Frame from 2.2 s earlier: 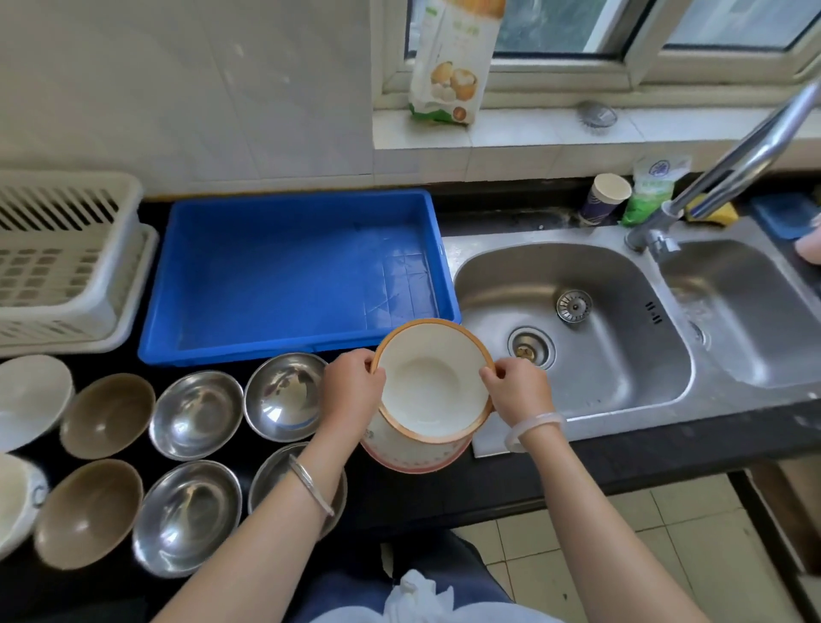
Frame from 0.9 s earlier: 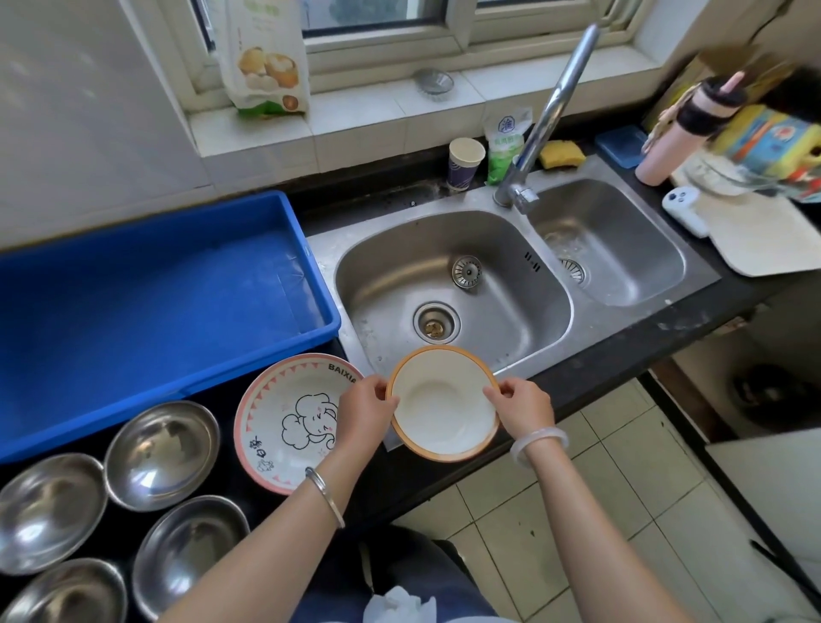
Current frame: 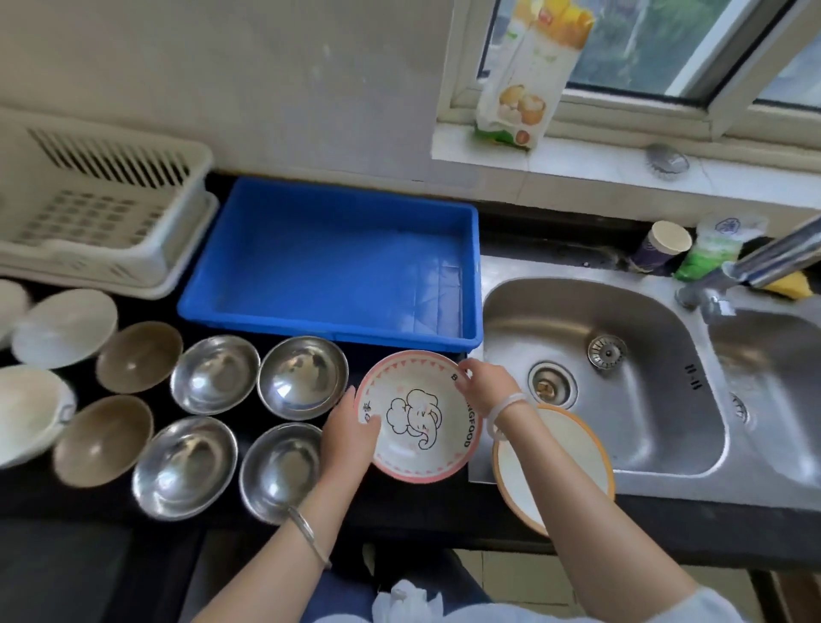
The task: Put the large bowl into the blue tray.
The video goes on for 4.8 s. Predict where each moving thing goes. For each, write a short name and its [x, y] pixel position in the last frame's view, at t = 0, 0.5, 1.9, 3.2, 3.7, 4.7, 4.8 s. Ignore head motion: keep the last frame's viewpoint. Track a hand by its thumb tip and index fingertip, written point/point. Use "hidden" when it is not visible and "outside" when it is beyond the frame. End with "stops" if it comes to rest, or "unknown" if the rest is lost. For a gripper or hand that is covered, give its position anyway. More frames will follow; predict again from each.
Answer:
white bowl with orange rim: [562, 465] [562, 465] [562, 465] [562, 465] [562, 465] [535, 435] [520, 414]
pink-rimmed elephant bowl: [417, 416] [398, 396] [275, 252] [265, 220] [269, 242] stops
left hand: [375, 417]/[364, 395] [333, 390]/[340, 369] [244, 272]/[252, 261] [249, 256]/[251, 251] [357, 320]/[357, 312] [487, 414]/[488, 391] [473, 392]/[474, 375]
right hand: [459, 378]/[456, 375] [453, 357]/[443, 362] [334, 273]/[337, 266] [317, 239]/[320, 241] [416, 300]/[408, 303] [588, 436]/[584, 429] [573, 413]/[570, 408]

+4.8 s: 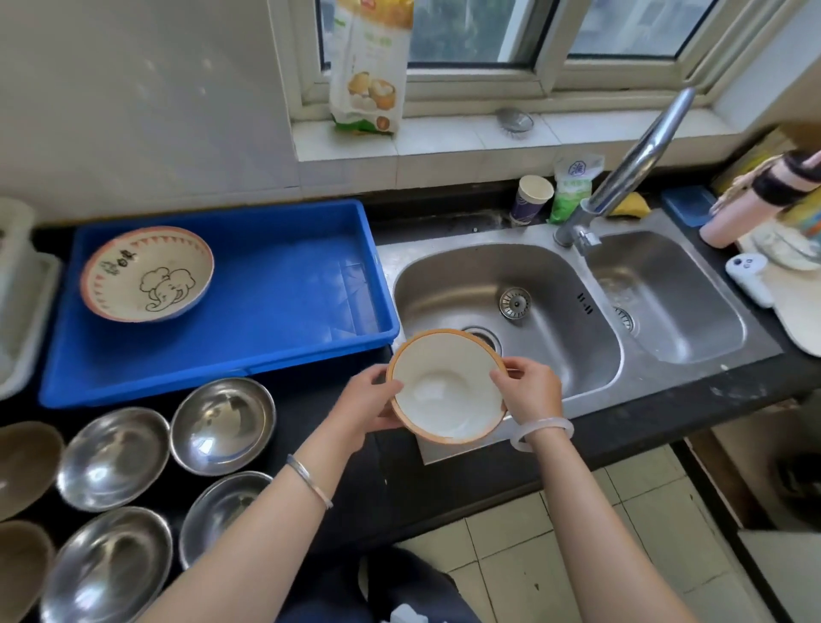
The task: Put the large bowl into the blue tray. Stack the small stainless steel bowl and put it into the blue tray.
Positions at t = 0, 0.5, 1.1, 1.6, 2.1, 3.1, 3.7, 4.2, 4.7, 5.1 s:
white bowl with orange rim: [448, 387] [255, 300] [125, 253] [133, 263] [136, 264] stops
small stainless steel bowl: [222, 426] [222, 426] [222, 426] [222, 426] [222, 426] [221, 425] [243, 402] [261, 416] [249, 422] [220, 393]
small stainless steel bowl: [226, 516] [226, 516] [226, 516] [226, 516] [226, 516] [242, 527] [246, 470] [250, 428] [255, 427] [226, 388]
left hand: [402, 380]/[399, 364] [207, 318]/[216, 315] [76, 274]/[84, 265] [83, 287]/[87, 281] [85, 291]/[81, 281] [198, 501]/[201, 481] [195, 459]/[201, 445] [207, 434]/[207, 426] [209, 439]/[207, 428] [181, 396]/[175, 398]
right hand: [495, 369]/[492, 365] [321, 280]/[318, 278] [194, 236]/[183, 235] [192, 246]/[190, 241] [188, 242]/[190, 243] [263, 404]/[267, 392] [291, 408]/[288, 396] [292, 393]/[287, 397] [292, 407]/[283, 401] [270, 367]/[260, 368]

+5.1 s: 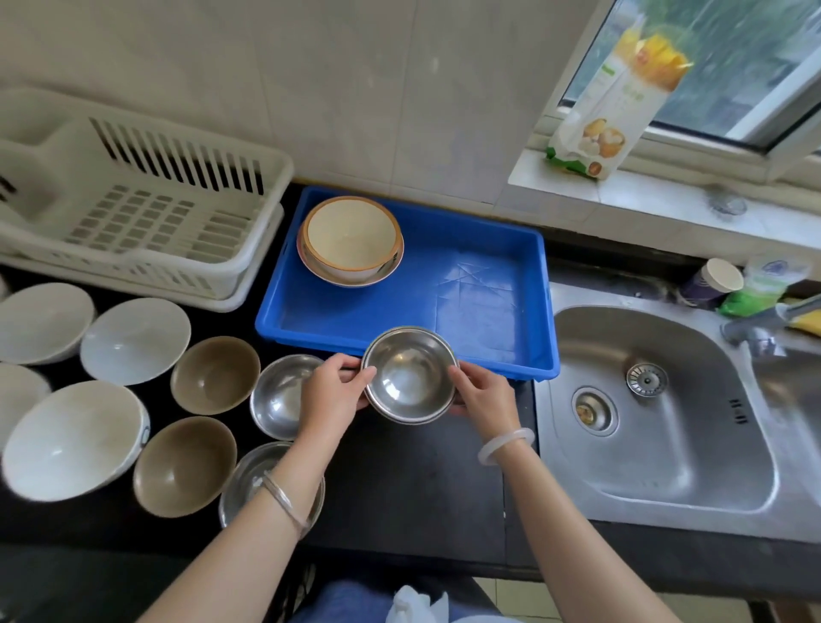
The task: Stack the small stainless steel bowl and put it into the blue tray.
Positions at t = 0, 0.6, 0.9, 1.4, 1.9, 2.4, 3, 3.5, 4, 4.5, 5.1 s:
small stainless steel bowl: [410, 378] [447, 298] [442, 282] [437, 258] [436, 252] [441, 258] stops
small stainless steel bowl: [409, 374] [446, 294] [441, 279] [436, 253] stops
small stainless steel bowl: [285, 396] [285, 396] [285, 396] [285, 396] [285, 396] [285, 396] [297, 396] [306, 388] [313, 450] [318, 452] [410, 294]
small stainless steel bowl: [263, 486] [263, 486] [263, 486] [263, 486] [263, 486] [263, 486] [278, 492] [298, 477] [324, 475] [322, 454] [409, 300]
left hand: [371, 367]/[366, 367] [416, 298]/[413, 295] [412, 283]/[410, 284] [417, 270]/[419, 270] [417, 265]/[417, 264] [387, 307]/[382, 296] [256, 523]/[239, 495] [262, 511]/[251, 495] [260, 475]/[277, 470] [273, 474]/[276, 461] [367, 294]/[372, 293]
right hand: [449, 368]/[441, 366] [479, 291]/[474, 295] [471, 279]/[468, 281] [467, 260]/[461, 260] [467, 254]/[461, 256] [452, 277]/[438, 278] [332, 399]/[334, 378] [354, 388]/[334, 384] [356, 419]/[348, 424] [348, 428]/[344, 415] [443, 290]/[438, 286]

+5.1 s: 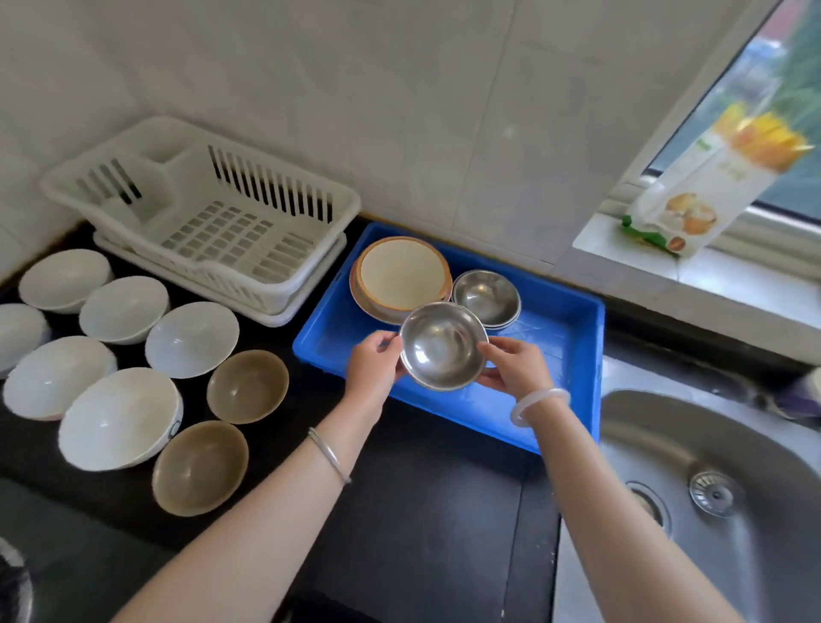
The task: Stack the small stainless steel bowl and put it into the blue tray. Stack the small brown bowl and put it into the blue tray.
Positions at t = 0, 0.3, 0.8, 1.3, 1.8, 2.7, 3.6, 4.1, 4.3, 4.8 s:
small stainless steel bowl: [443, 344] [496, 303] [493, 290] stops
small stainless steel bowl: [443, 349] [496, 307] [492, 296] stops
small brown bowl: [248, 385] [248, 385] [248, 385] [248, 385] [248, 385] [250, 379] [213, 463] [230, 445] [273, 399] [498, 350]
small brown bowl: [200, 468] [200, 468] [200, 468] [200, 468] [200, 468] [218, 467] [230, 465] [242, 447] [283, 402] [497, 355]
left hand: [399, 336]/[405, 336] [459, 296]/[461, 292] [460, 293]/[472, 293] [474, 307]/[458, 286] [404, 352]/[403, 340] [193, 508]/[160, 488] [171, 492]/[182, 485] [185, 466]/[185, 451] [228, 410]/[232, 401] [466, 352]/[465, 347]
right hand: [479, 346]/[474, 341] [528, 309]/[524, 307] [527, 297]/[517, 303] [522, 298]/[519, 293] [490, 330]/[479, 331] [290, 391]/[277, 389] [254, 436]/[251, 430] [268, 428]/[267, 413] [314, 389]/[307, 384] [523, 372]/[515, 366]

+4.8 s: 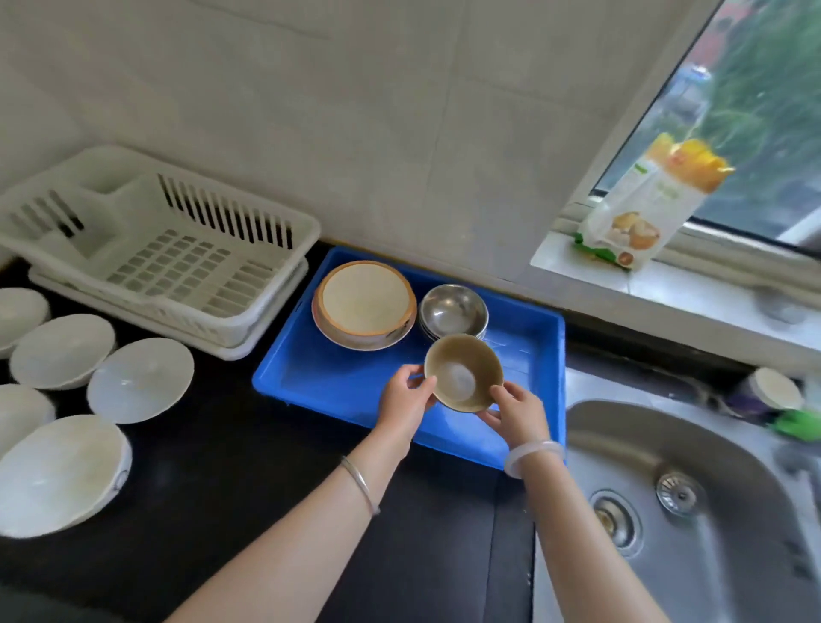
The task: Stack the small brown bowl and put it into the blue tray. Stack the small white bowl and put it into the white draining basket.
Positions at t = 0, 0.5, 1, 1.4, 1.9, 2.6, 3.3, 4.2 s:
small brown bowl: [463, 372] [509, 353] [516, 340] [517, 338] stops
small brown bowl: [463, 376] [509, 357] [516, 343] stops
small white bowl: [140, 380] [140, 380] [140, 380] [140, 380] [140, 380] [157, 374] [119, 385] [76, 465]
white bowl with patterned outside: [60, 475] [60, 475] [60, 475] [60, 475] [60, 475] [86, 464] [91, 466] [91, 471]
left hand: [432, 376]/[430, 371] [490, 367]/[498, 365] [500, 356]/[510, 358] [501, 352]/[508, 349] [423, 363]/[421, 354] [43, 516]/outside [24, 520]/[3, 504] [11, 518]/[0, 500]
right hand: [490, 392]/[482, 386] [521, 384]/[522, 375] [522, 367]/[524, 360] [530, 364]/[523, 355] [484, 380]/[472, 373] [173, 392]/[195, 381] [157, 393]/[152, 384] [117, 444]/[125, 429]

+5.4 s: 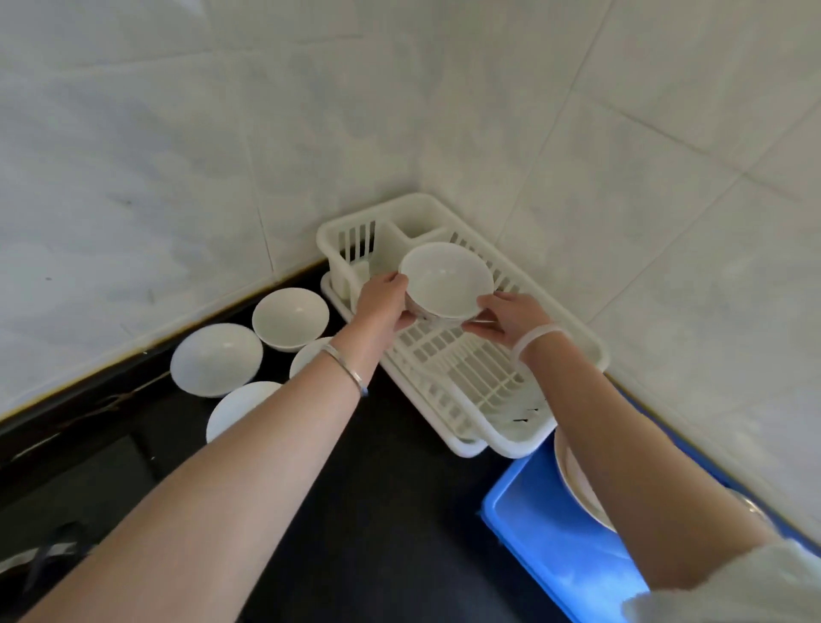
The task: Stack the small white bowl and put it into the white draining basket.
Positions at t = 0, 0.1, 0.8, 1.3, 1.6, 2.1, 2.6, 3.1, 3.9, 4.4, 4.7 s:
small white bowl: [309, 356] [309, 356] [309, 356] [309, 356] [309, 356] [309, 356] [333, 371] [315, 367] [255, 421] [261, 420] [312, 356]
small white bowl: [239, 407] [239, 407] [239, 407] [239, 407] [239, 407] [239, 407] [261, 425] [260, 426] [262, 447] [265, 432] [316, 367]
left hand: [403, 279]/[405, 275] [413, 282]/[417, 277] [416, 283]/[417, 280] [412, 281]/[414, 281] [407, 276]/[406, 282] [336, 330]/[336, 316] [236, 455]/[213, 409] [230, 456]/[206, 421] [216, 445]/[209, 423] [218, 440]/[217, 415] [264, 370]/[255, 345]
right hand: [474, 303]/[470, 300] [475, 303]/[472, 300] [470, 294]/[464, 298] [474, 285]/[467, 292] [476, 278]/[471, 286] [400, 328]/[391, 327] [350, 399]/[357, 387] [341, 395]/[342, 366] [298, 416]/[293, 416] [293, 415]/[297, 402] [351, 337]/[345, 350]

